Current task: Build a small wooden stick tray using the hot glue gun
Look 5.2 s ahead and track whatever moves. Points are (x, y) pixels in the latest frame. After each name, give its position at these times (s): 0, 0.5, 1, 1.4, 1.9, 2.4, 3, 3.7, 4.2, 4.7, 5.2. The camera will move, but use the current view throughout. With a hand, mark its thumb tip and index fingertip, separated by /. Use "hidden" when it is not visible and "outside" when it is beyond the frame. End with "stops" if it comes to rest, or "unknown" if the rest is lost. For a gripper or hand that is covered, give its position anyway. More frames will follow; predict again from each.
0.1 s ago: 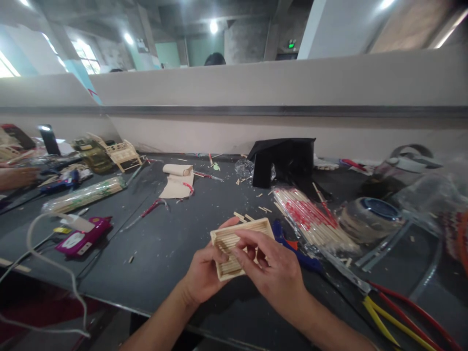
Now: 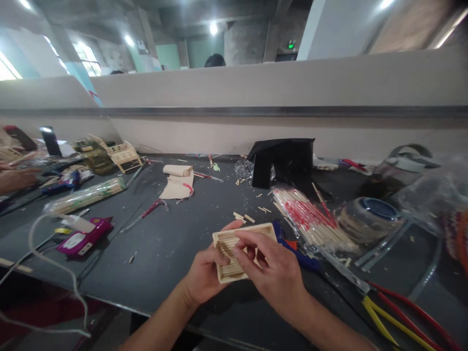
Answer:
wooden stick tray: (245, 252) (251, 257) (248, 255) (247, 254) (247, 254) (247, 254) (247, 255) (247, 254) (242, 252) (256, 258) (254, 278)
short wooden stick: (237, 248) (226, 248) (229, 250) (230, 251) (230, 251) (229, 251) (229, 251) (229, 251) (214, 236) (220, 238) (218, 261)
left hand: (228, 265)/(239, 222) (237, 271)/(245, 230) (243, 274)/(247, 231) (244, 271)/(246, 231) (245, 268)/(246, 231) (246, 265)/(246, 231) (246, 265)/(246, 232) (245, 267)/(245, 231) (229, 256)/(239, 222) (239, 257)/(246, 231) (214, 300)/(215, 281)
right hand: (237, 248)/(232, 238) (228, 260)/(224, 247) (228, 259)/(224, 251) (229, 258)/(224, 251) (229, 256)/(224, 251) (229, 255)/(224, 250) (229, 255)/(224, 252) (228, 256)/(224, 247) (249, 238)/(242, 232) (275, 238)/(274, 227) (272, 258)/(268, 257)

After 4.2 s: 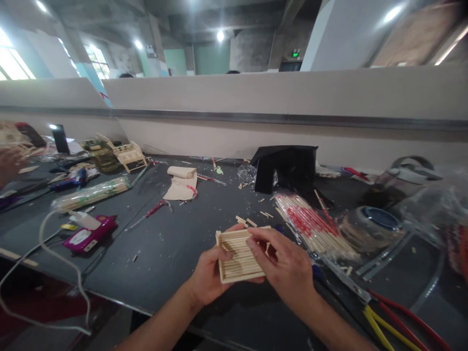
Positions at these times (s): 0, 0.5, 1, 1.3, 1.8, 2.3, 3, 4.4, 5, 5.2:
wooden stick tray: (245, 254) (259, 262) (255, 282) (255, 293) (245, 300) (220, 280) (221, 262) (219, 253) stops
short wooden stick: (219, 238) (223, 240) (220, 263) (225, 265) (221, 261) (234, 243) (251, 251) (245, 261) (249, 262) (249, 262)
left hand: (232, 258)/(242, 225) (242, 260)/(249, 234) (216, 301)/(217, 283) (207, 287)/(208, 296) (216, 300)/(215, 291) (207, 246)/(218, 239) (231, 233)/(236, 227) (235, 233)/(240, 227) (235, 234)/(240, 230) (235, 235)/(241, 231)
right hand: (253, 241)/(246, 235) (278, 242)/(277, 232) (274, 263)/(270, 261) (277, 274)/(274, 279) (273, 308)/(283, 329) (266, 313)/(260, 320) (274, 268)/(269, 273) (260, 257)/(252, 255) (252, 269)/(247, 259) (251, 268)/(247, 260)

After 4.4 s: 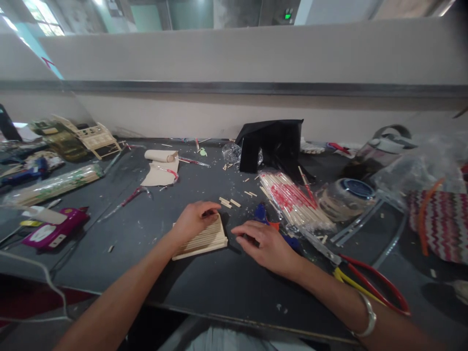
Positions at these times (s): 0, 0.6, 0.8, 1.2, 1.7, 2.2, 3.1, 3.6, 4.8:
wooden stick tray: (200, 237) (202, 239) (202, 239) (202, 239) (202, 240) (202, 240) (202, 240) (194, 247) (209, 256)
short wooden stick: (226, 242) (228, 243) (229, 243) (229, 243) (228, 243) (228, 243) (229, 244) (224, 243) (226, 224)
left hand: (216, 216)/(221, 209) (216, 217)/(222, 212) (216, 217)/(222, 213) (217, 217)/(223, 213) (216, 218)/(222, 214) (216, 218)/(223, 214) (214, 216)/(220, 209) (169, 258)/(186, 248) (223, 288)/(229, 293)
right hand: (239, 237)/(232, 236) (231, 249)/(226, 240) (230, 248)/(226, 241) (230, 248)/(226, 242) (228, 246)/(226, 245) (228, 244)/(226, 246) (239, 245)/(231, 242) (238, 257)/(237, 257) (238, 254)/(238, 254)

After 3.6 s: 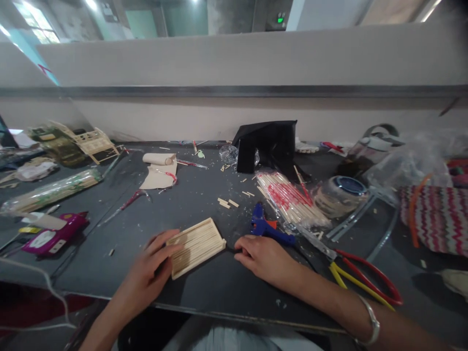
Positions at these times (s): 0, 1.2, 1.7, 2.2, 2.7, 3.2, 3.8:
wooden stick tray: (195, 248) (209, 256) (212, 256) (216, 262) stops
short wooden stick: (224, 243) (225, 224) (227, 224) (238, 232) stops
left hand: (170, 259)/(186, 248) (224, 286)/(229, 290) (226, 288)/(232, 290) (231, 296)/(229, 301) stops
right hand: (238, 256)/(237, 256) (238, 253)/(238, 253) (240, 243)/(236, 244) (240, 234)/(234, 228) (239, 235)/(233, 231) (238, 234)/(233, 234) (236, 233)/(234, 236)

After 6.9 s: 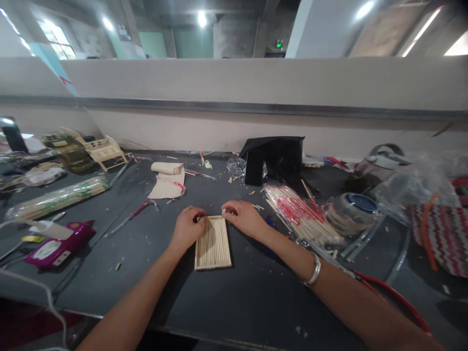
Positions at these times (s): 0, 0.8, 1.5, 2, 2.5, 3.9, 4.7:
short wooden stick: hidden hidden (244, 215) (251, 222) (247, 239) (218, 223) (221, 227)
blue hot glue gun: (272, 238) (272, 238) (272, 238) (272, 238) (272, 238) (299, 237) (278, 235)
left hand: (202, 218)/(207, 217) (203, 220)/(208, 220) (200, 215)/(204, 213) (196, 205)/(195, 202) (221, 223)/(226, 218) (216, 227)/(216, 222) (218, 230)/(219, 226)
right hand: (226, 214)/(221, 211) (225, 214)/(220, 214) (245, 216)/(244, 219) (252, 224)/(248, 219) (250, 239)/(243, 231) (292, 234)/(284, 242) (274, 238)/(261, 226)

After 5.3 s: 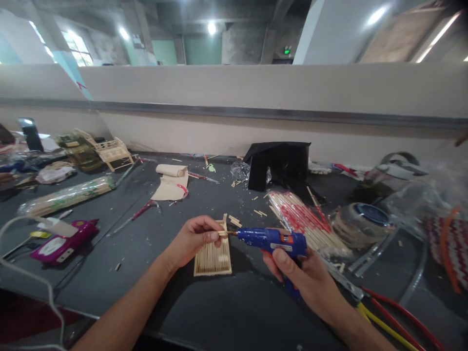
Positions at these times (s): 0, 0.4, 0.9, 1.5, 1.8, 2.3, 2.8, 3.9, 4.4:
short wooden stick: (222, 233) (221, 234) (221, 234) (221, 233) (221, 233) (221, 233) (221, 234) (214, 225) (215, 227)
blue hot glue gun: (277, 246) (277, 247) (277, 246) (276, 247) (276, 247) (277, 246) (277, 246) (263, 284) (262, 281)
left hand: (220, 237)/(220, 233) (220, 236)/(220, 233) (219, 236)/(220, 233) (219, 236)/(219, 232) (219, 236)/(219, 232) (219, 236)/(220, 233) (219, 237)/(220, 234) (211, 225)/(214, 223) (213, 227)/(215, 224)
right hand: (272, 248)/(267, 251) (271, 250)/(267, 249) (271, 249)/(268, 250) (270, 251)/(267, 251) (270, 252)/(267, 255) (269, 250)/(270, 255) (271, 249)/(274, 262) (265, 287)/(264, 285) (263, 283)/(262, 279)

